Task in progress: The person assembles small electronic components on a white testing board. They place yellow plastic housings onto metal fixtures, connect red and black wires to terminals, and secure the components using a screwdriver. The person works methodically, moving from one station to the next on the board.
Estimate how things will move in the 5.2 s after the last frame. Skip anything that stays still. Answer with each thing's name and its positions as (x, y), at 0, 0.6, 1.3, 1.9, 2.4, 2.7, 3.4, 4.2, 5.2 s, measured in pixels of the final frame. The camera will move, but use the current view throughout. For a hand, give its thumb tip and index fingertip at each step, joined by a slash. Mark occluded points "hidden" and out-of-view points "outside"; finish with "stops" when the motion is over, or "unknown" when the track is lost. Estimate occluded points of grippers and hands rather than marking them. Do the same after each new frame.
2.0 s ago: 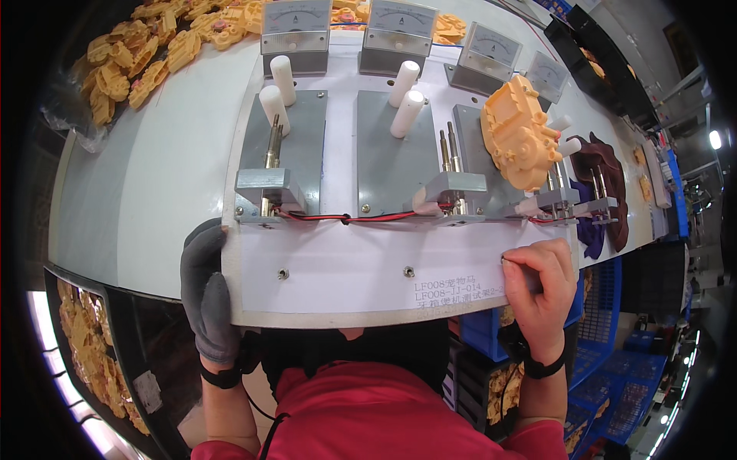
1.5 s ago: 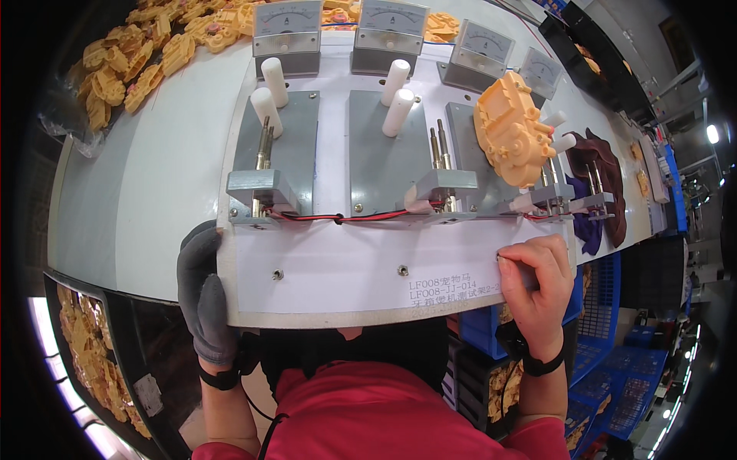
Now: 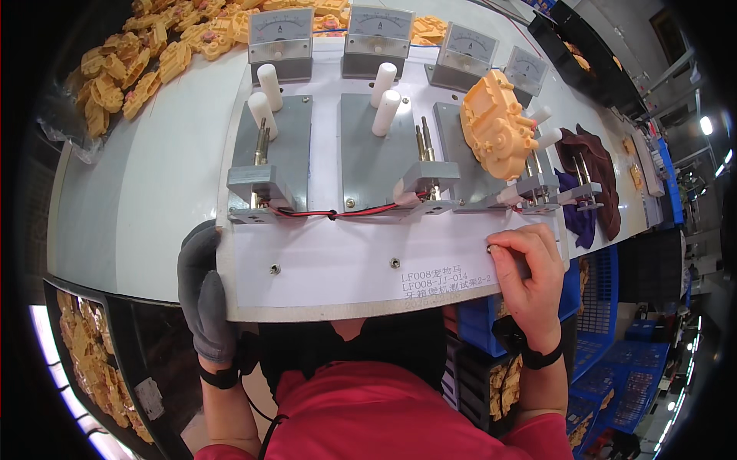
right hand: (494, 251)/(497, 243) (494, 251)/(495, 243) (494, 251)/(495, 242) (493, 251)/(494, 241) (493, 251)/(494, 242) (494, 250)/(496, 241) (479, 249)/(485, 241) (480, 251)/(488, 245) (506, 223)/(528, 183)

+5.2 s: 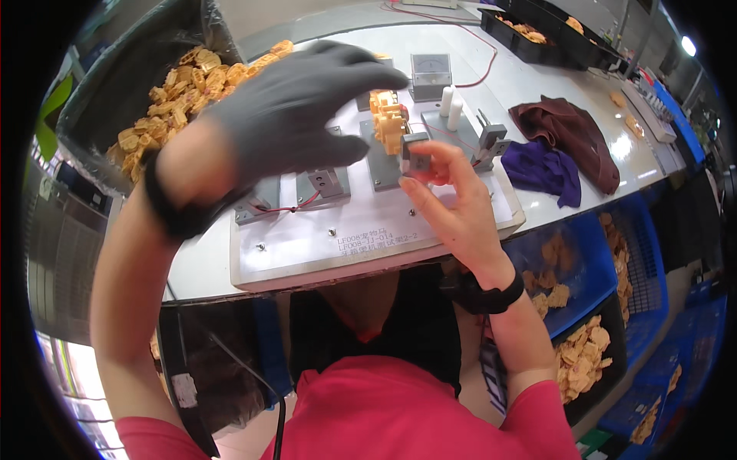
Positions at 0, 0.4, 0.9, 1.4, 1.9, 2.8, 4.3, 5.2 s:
yellow plastic gearbox housing: (388, 120) (385, 105) (496, 302) (559, 289) hidden hidden hidden hidden
yellow plastic gearbox housing: hidden hidden hidden (237, 105) (233, 130) (178, 241) (176, 239) (189, 219)
left hand: (339, 139)/(389, 85) (364, 117)/(392, 103) (358, 338)/(393, 256) (218, 154)/(212, 127) (236, 150)/(239, 127) (169, 252)/(185, 214) (163, 236)/(194, 220) (172, 218)/(188, 199)
right hand: (406, 188)/(418, 152) (400, 198)/(413, 163) (493, 317)/(505, 289) (556, 288)/(565, 282) (519, 291)/(520, 284) (285, 286)/(271, 227) (263, 235)/(261, 190) (261, 238)/(254, 191)

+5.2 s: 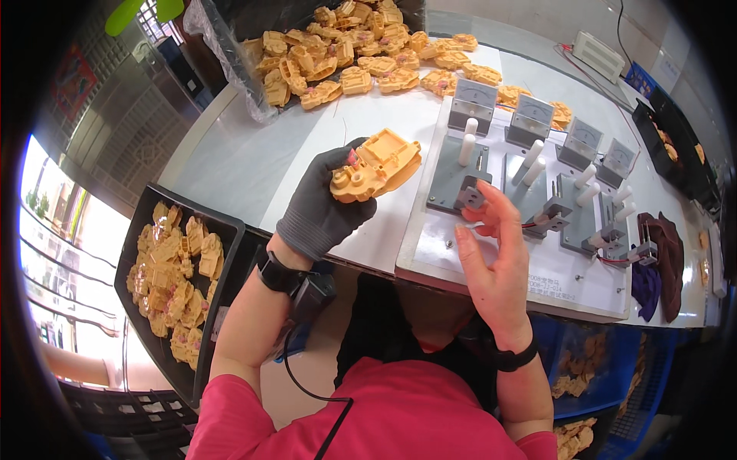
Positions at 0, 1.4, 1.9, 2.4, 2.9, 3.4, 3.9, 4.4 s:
yellow plastic gearbox housing: (375, 166) (468, 127) (465, 150) stops
yellow plastic gearbox housing: (321, 94) (321, 94) (321, 94) (321, 94) (352, 134) (361, 144) (402, 115) (457, 101)
left hand: (343, 151)/(367, 141) (464, 98)/(466, 96) (477, 125)/(474, 123) (323, 108)/(306, 89) (339, 158)/(327, 131) (356, 153)/(356, 138) (336, 79)/(420, 100) (388, 49)/(465, 92)
right hand: (459, 233)/(480, 186) (447, 244)/(464, 208) (448, 251)/(467, 213) (459, 244)/(485, 225) (455, 241)/(468, 231) (471, 237)/(479, 225) (553, 231)/(564, 210) (537, 233)/(548, 211)

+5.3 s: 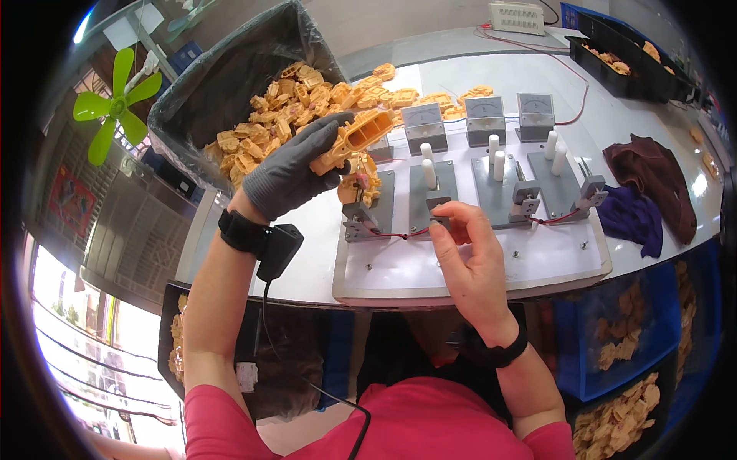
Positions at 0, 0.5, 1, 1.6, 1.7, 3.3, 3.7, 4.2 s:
yellow plastic gearbox housing: (352, 140) (408, 136) (427, 159) (427, 166) stops
yellow plastic gearbox housing: (290, 153) (290, 153) (290, 153) (290, 153) (290, 153) (361, 252) (421, 222) (401, 227)
left hand: (341, 178)/(350, 127) (413, 143)/(402, 117) (418, 182)/(440, 139) (297, 173)/(290, 150) (287, 181)/(279, 163) (307, 268)/(342, 222) (393, 265)/(411, 230) (343, 217)/(390, 201)
right hand: (433, 233)/(438, 213) (430, 234)/(434, 224) (434, 232)/(438, 222) (446, 235)/(469, 196) (457, 247)/(474, 206) (398, 283)/(398, 231) (448, 266)/(444, 227) (535, 208)/(550, 180)

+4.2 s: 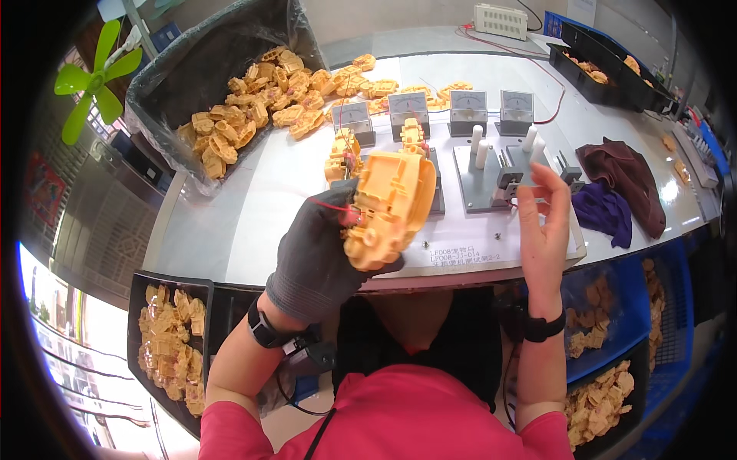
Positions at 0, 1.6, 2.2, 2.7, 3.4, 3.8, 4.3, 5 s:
yellow plastic gearbox housing: (388, 207) (415, 122) (461, 122) (484, 148) stops
left hand: (334, 193)/(378, 182) (391, 151)/(410, 107) (476, 120)/(458, 98) (478, 164)/(487, 141) (266, 239)/(258, 219) (292, 236)/(288, 223) stops
right hand: (515, 193)/(528, 170) (503, 207)/(513, 200) (501, 208)/(510, 200) (504, 205)/(514, 196) (514, 207)/(515, 202) (509, 222)/(514, 220) stops

